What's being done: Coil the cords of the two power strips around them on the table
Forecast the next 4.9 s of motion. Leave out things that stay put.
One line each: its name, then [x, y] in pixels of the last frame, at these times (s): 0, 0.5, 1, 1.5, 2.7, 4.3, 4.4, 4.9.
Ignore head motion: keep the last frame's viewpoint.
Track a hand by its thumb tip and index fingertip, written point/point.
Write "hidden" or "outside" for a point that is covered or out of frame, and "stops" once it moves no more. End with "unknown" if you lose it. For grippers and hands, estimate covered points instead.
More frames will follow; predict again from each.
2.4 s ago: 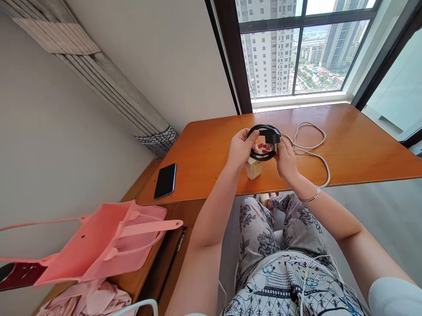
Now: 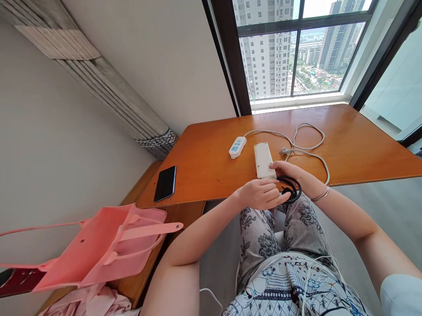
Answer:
cream power strip with black cord: [264, 162] [278, 151] [291, 147] [292, 149] [287, 151] [337, 113] [337, 114] [334, 116]
left hand: [283, 196]/[289, 200] [265, 180]/[275, 181] [265, 161]/[267, 160] [267, 156]/[266, 163] [269, 158]/[271, 155] [281, 163]/[284, 157] stops

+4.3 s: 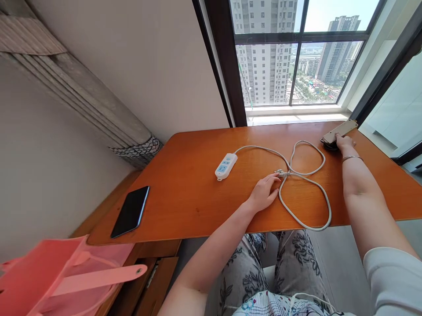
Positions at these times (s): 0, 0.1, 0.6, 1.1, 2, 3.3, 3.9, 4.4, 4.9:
cream power strip with black cord: [338, 133] [338, 133] [335, 136] [335, 134] [335, 137] [331, 137] [329, 138] [324, 138] [324, 138]
right hand: [336, 133]/[339, 139] [335, 134]/[339, 140] [335, 142]/[334, 141] [330, 145]/[337, 140] [330, 151]/[336, 150] [335, 153]/[332, 148] [336, 150]/[333, 151] [334, 150]/[334, 149] [344, 149]/[346, 144]

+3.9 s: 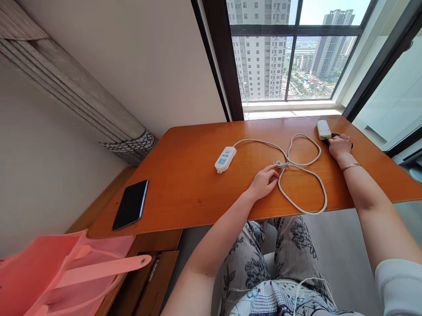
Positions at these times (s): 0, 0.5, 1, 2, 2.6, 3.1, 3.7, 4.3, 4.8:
cream power strip with black cord: [324, 131] [319, 131] [319, 132] [316, 132] [322, 130] [328, 127] [326, 130] [328, 130] [303, 132]
left hand: [275, 179]/[279, 179] [275, 179]/[279, 179] [275, 179]/[279, 179] [276, 179]/[279, 180] [275, 179]/[279, 180] [276, 180]/[280, 180] [275, 179]/[279, 180] [276, 179]/[279, 179] [276, 174]/[277, 169]
right hand: [330, 142]/[327, 144] [329, 143]/[328, 141] [338, 141]/[339, 137] [317, 139]/[329, 133] unknown

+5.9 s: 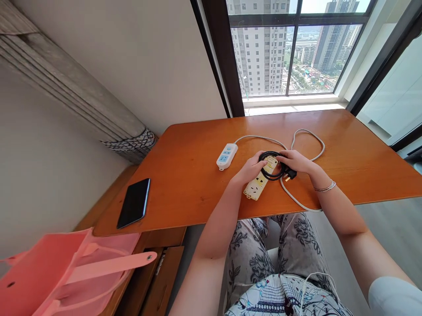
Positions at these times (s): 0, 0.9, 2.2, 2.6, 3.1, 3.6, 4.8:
left hand: [265, 161]/[270, 155] [259, 157]/[263, 155] [264, 160]/[269, 159] [269, 165]/[273, 155] [270, 163]/[267, 142] [273, 167]/[273, 153] [266, 152]/[267, 160]
right hand: [273, 158]/[278, 163] [271, 156]/[268, 150] [274, 154]/[271, 154] [275, 158]/[268, 153] [272, 157]/[264, 155] [272, 166]/[266, 167] [276, 149]/[276, 155]

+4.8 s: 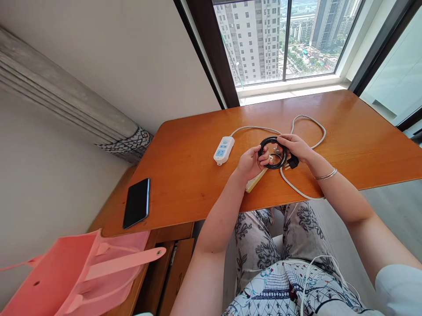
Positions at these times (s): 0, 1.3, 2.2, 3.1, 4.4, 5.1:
cream power strip with black cord: [260, 173] [260, 173] [259, 170] [254, 170] [248, 162] [251, 166]
left hand: [264, 143]/[265, 151] [265, 150]/[273, 151] [262, 151]/[267, 146] [261, 151]/[262, 148] [251, 149]/[258, 147] [251, 149]/[258, 146]
right hand: [273, 138]/[274, 145] [274, 145]/[276, 152] [271, 153]/[267, 141] [269, 179]/[266, 172] [262, 168]/[253, 167] [278, 161]/[272, 149]

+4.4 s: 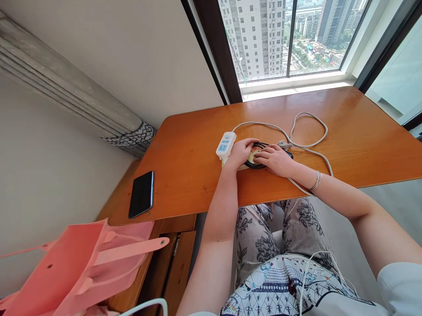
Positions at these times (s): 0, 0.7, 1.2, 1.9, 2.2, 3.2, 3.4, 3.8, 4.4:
left hand: [253, 145]/[260, 143] [252, 144]/[260, 142] [252, 144]/[259, 141] [252, 146]/[260, 142] [253, 145]/[260, 142] [249, 147]/[254, 143] [248, 167]/[259, 155] [252, 169]/[257, 152] [241, 139]/[249, 154]
right hand: [263, 164]/[254, 162] [279, 157]/[273, 145] [282, 153]/[280, 146] [267, 172]/[253, 167] [266, 171]/[251, 165] [266, 166]/[252, 163] [265, 168]/[252, 163] [264, 168]/[252, 161] [260, 165]/[259, 155]

